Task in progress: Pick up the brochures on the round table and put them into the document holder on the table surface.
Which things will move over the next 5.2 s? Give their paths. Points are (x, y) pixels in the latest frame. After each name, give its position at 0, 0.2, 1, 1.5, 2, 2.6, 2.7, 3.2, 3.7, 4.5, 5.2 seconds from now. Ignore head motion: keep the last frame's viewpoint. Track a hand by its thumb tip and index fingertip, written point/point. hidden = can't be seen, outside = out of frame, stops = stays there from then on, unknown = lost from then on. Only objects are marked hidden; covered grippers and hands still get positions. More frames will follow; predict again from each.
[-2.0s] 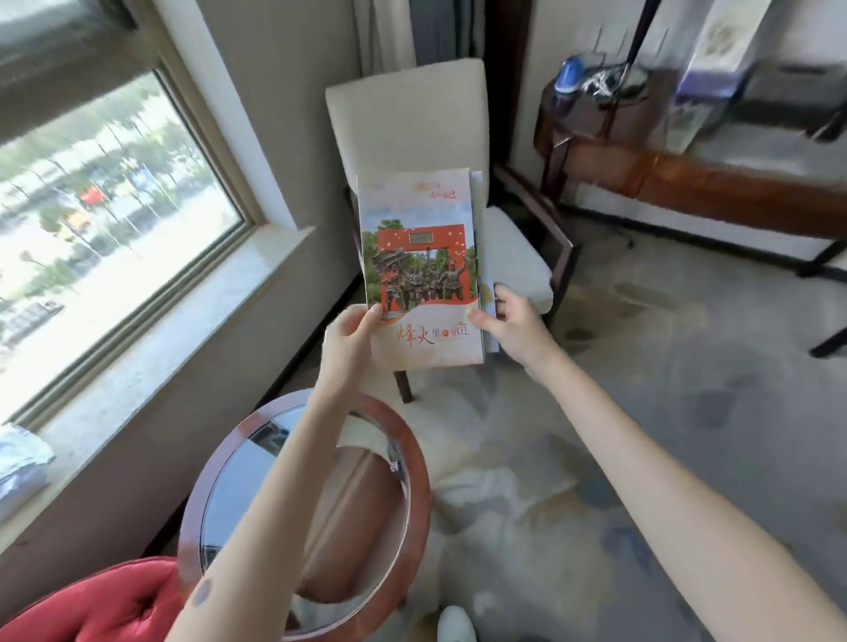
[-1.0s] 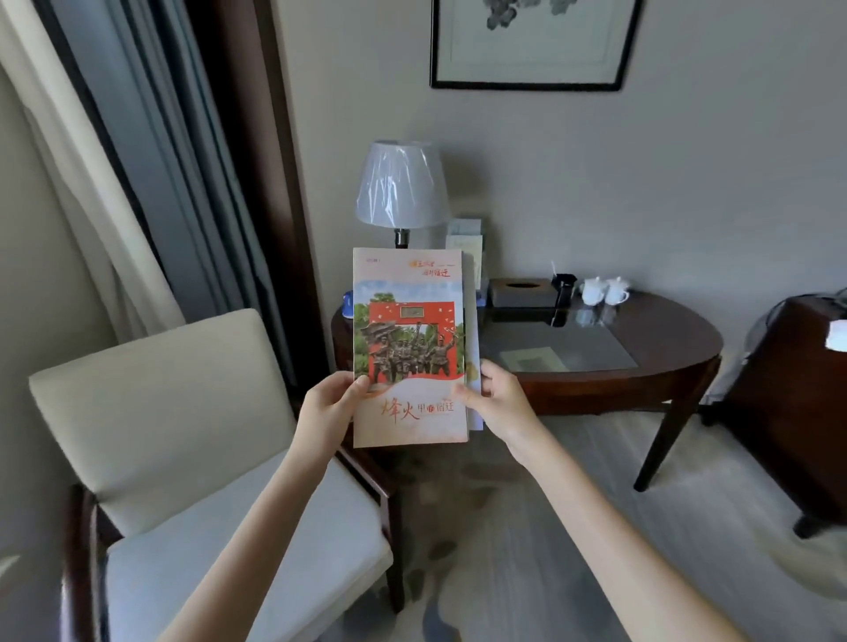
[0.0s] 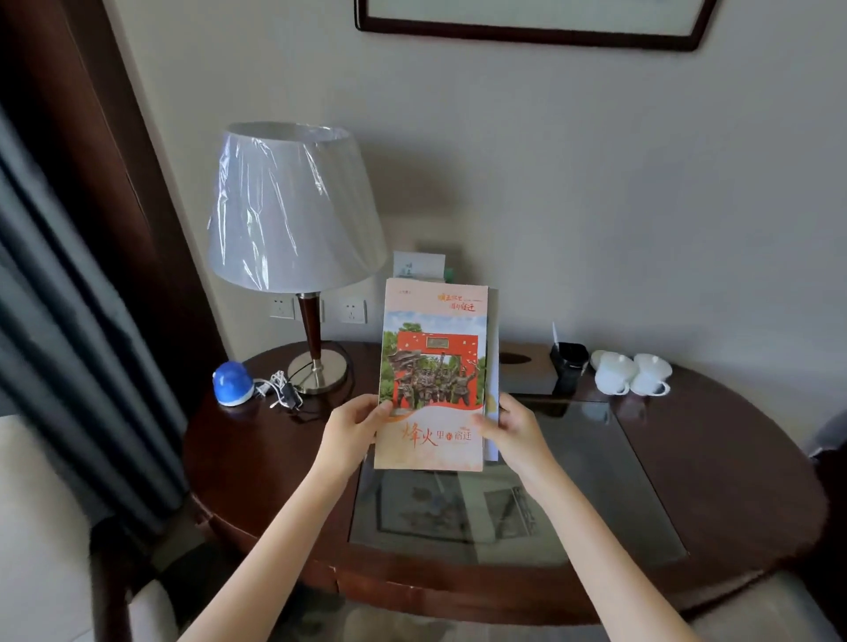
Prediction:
pink brochure with statue photo: (431, 375) (435, 364) (437, 393) (434, 426) (431, 439) (437, 428) (443, 418) (463, 348) (420, 302) (411, 334) (411, 341)
left hand: (387, 402)/(398, 413) (398, 383)/(409, 387) (410, 402)/(412, 406) (408, 437)/(410, 445) (406, 454)/(406, 460) (425, 429)/(420, 429) (434, 415)/(434, 411) (443, 361)/(437, 358) (411, 316)/(400, 318) (389, 340)/(385, 338) (385, 339)/(382, 344)
right hand: (469, 414)/(467, 395) (464, 392)/(464, 378) (460, 408)/(459, 405) (458, 441)/(458, 440) (452, 446)/(455, 452) (457, 433)/(461, 438) (460, 427)/(457, 437) (476, 362)/(473, 358) (448, 311)/(446, 310) (434, 340)/(440, 338) (433, 345)/(440, 345)

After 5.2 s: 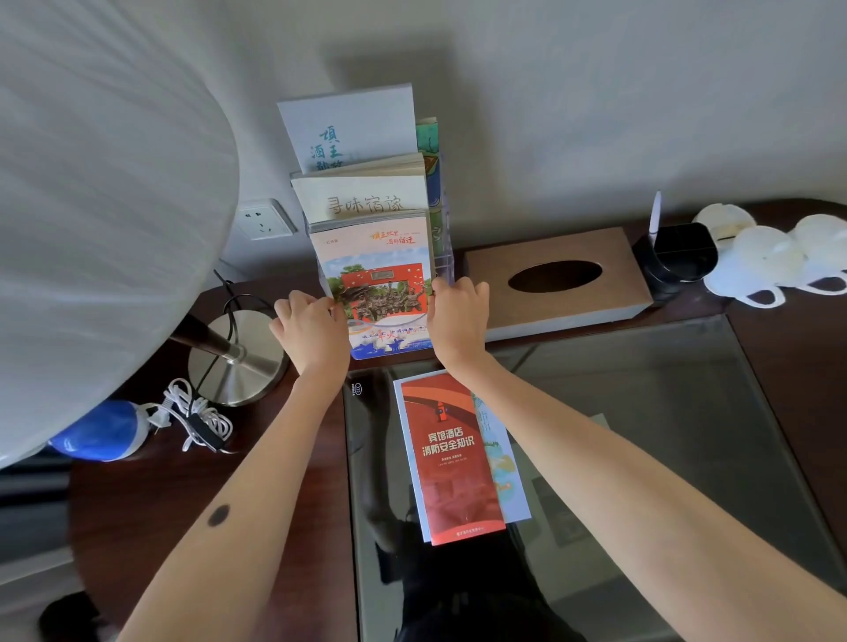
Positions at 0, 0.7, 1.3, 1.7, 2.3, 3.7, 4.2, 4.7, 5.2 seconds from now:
pink brochure with statue photo: (379, 286) (370, 236) stops
red leaflet: (450, 455) (450, 455) (437, 455) (426, 464) (428, 400) (378, 293) stops
pale blue illustrated booklet: (500, 457) (500, 457) (500, 457) (500, 457) (500, 457) (500, 457) (500, 457) (465, 467) (475, 498)
left hand: (329, 303)/(329, 306) (345, 334)/(351, 346) (434, 462)/(417, 440) (404, 492)/(373, 456) (387, 427)/(393, 410) (343, 312)/(339, 314) (325, 350)/(326, 338) (416, 459)/(390, 449) (425, 471)/(428, 474)
right hand: (422, 294)/(435, 285) (475, 340)/(478, 313) (467, 473)/(473, 451) (466, 483)/(461, 485) (446, 417)/(456, 397) (409, 291)/(420, 291) (479, 304)/(476, 302) (494, 448)/(509, 430) (505, 459)/(499, 481)

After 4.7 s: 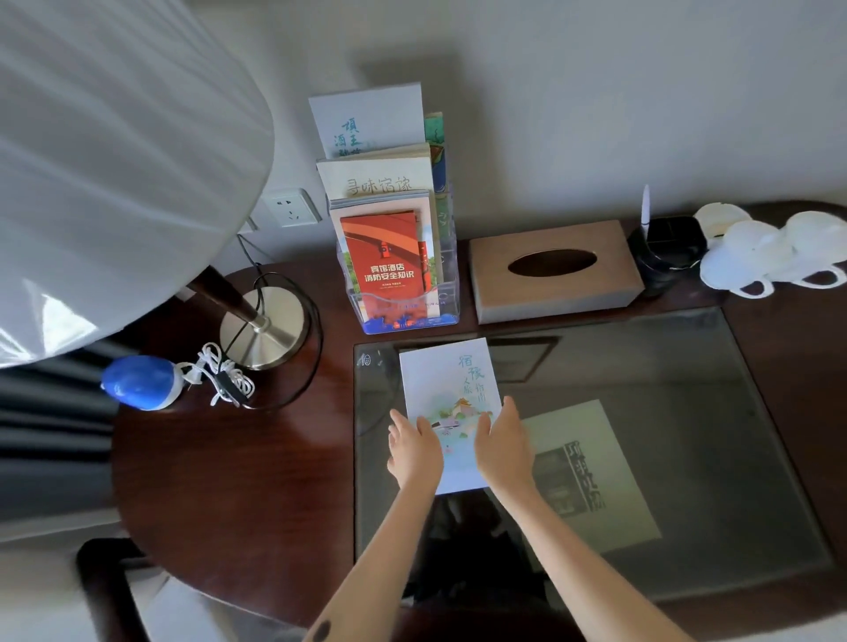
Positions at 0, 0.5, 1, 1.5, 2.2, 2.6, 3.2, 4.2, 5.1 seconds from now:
pale blue illustrated booklet: (453, 414) (461, 445) (450, 308) (402, 77) (374, 67) (374, 150) (378, 180) stops
left hand: (414, 420)/(392, 414) (422, 432)/(426, 438) (404, 320)/(410, 305) (349, 114)/(348, 90) (328, 104)/(317, 84) (337, 179)/(320, 162) (319, 214)/(326, 236) (329, 209)/(320, 197) (345, 253)/(334, 242)
right hand: (487, 414)/(503, 401) (497, 427)/(491, 446) (498, 312)/(495, 314) (468, 115)/(462, 112) (440, 99)/(437, 99) (435, 172)/(429, 155) (438, 212)/(440, 215) (424, 226)/(432, 193) (417, 256)/(435, 227)

